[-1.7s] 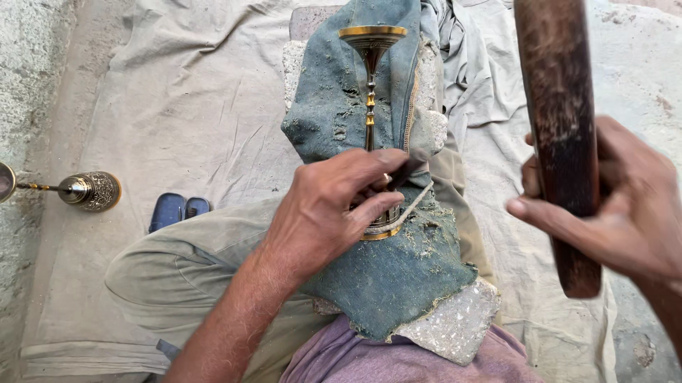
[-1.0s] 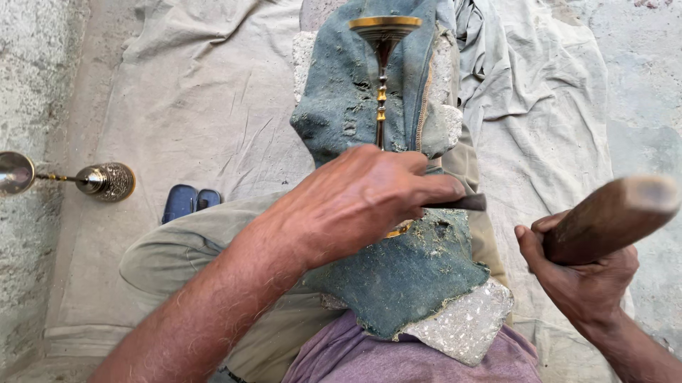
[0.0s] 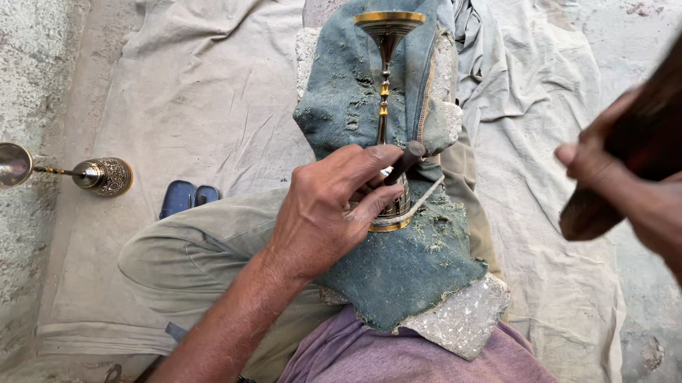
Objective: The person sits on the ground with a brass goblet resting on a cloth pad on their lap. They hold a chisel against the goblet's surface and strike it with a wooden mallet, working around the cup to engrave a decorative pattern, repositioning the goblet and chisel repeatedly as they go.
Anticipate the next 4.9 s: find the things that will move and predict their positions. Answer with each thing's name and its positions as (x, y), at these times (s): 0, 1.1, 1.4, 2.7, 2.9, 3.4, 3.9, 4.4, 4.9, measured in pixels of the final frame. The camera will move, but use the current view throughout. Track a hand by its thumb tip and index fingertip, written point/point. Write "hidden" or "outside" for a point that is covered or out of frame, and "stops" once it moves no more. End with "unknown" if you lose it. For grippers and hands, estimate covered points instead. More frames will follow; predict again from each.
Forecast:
dark wooden mallet stick: (645, 133) (496, 227) (463, 230) (609, 98) (445, 86) (380, 122) (530, 147) (451, 187) (451, 187)
small metal chisel: (400, 167) (315, 195) (327, 182) (347, 168) (344, 170) (338, 188) (313, 187) (309, 207) (321, 238)
whitish cord loop: (403, 217) (403, 217) (403, 217) (403, 217) (403, 217) (403, 217) (403, 217) (403, 217) (381, 224)
left hand: (400, 196)/(397, 152) (336, 202)/(317, 188) (347, 199)/(333, 177) (372, 183)/(354, 163) (371, 182)/(349, 173) (367, 187)/(345, 187) (341, 190)/(326, 180) (312, 220)/(316, 193) (319, 227)/(336, 206)
right hand: (551, 159)/(579, 126) (478, 241)/(494, 208) (484, 250)/(489, 228) (547, 173)/(573, 99) (539, 97)/(503, 46) (485, 124)/(440, 52) (508, 204)/(524, 171) (438, 239)/(429, 217) (413, 226)/(396, 206)

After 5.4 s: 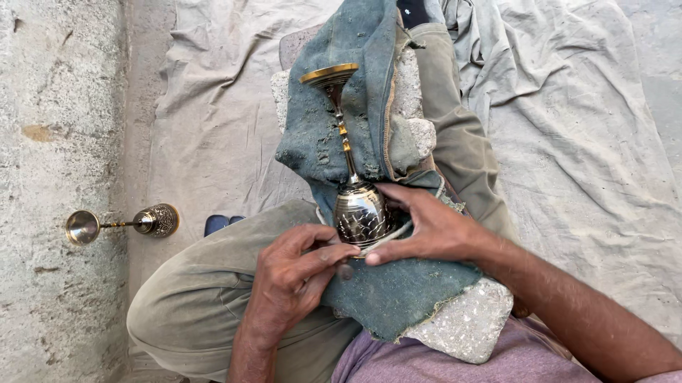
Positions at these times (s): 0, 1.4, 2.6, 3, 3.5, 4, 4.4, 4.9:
dark wooden mallet stick: (453, 194) (411, 92) (437, 95) (466, 119) (516, 89) (510, 146) (557, 129) (561, 183)
small metal chisel: (339, 268) (318, 186) (358, 177) (365, 177) (375, 179) (385, 192) (398, 193) (315, 212)
whitish cord loop: (371, 248) (387, 232) stops
left hand: (342, 263)/(352, 245) (345, 187)/(324, 182) (376, 195)/(354, 166) (379, 196)/(360, 163) (384, 200)/(371, 166) (390, 211)/(382, 176) (394, 216)/(392, 180) (343, 224)/(330, 200)
right hand: (372, 262)/(374, 185) (484, 90)/(471, 53) (509, 133)/(488, 94) (527, 147)/(508, 112) (536, 163)/(530, 134) (542, 184)/(535, 160) (540, 201)/(542, 178) (511, 239)/(523, 221)

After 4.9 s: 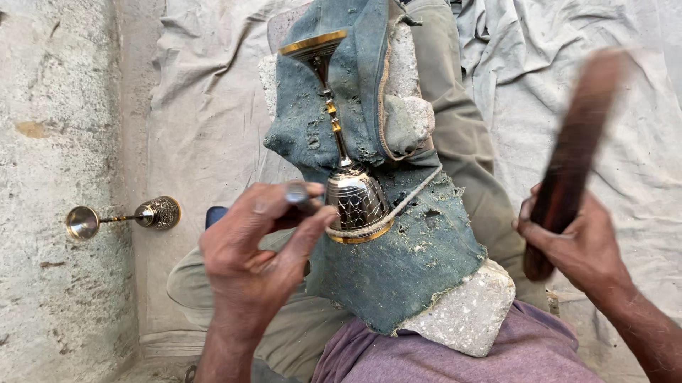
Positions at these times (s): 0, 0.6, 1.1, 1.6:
dark wooden mallet stick: (570, 165) (469, 198) stops
small metal chisel: (306, 202) (374, 261) (376, 267) (322, 232)
whitish cord loop: (375, 226) (351, 232) (344, 239) (372, 231)
left hand: (335, 214)/(320, 188) (356, 270)/(364, 236) (358, 273)/(364, 240) (342, 238)/(330, 219)
right hand: (517, 225)/(530, 206) (364, 212)/(378, 175) (347, 230)/(362, 165) (478, 217)/(483, 179)

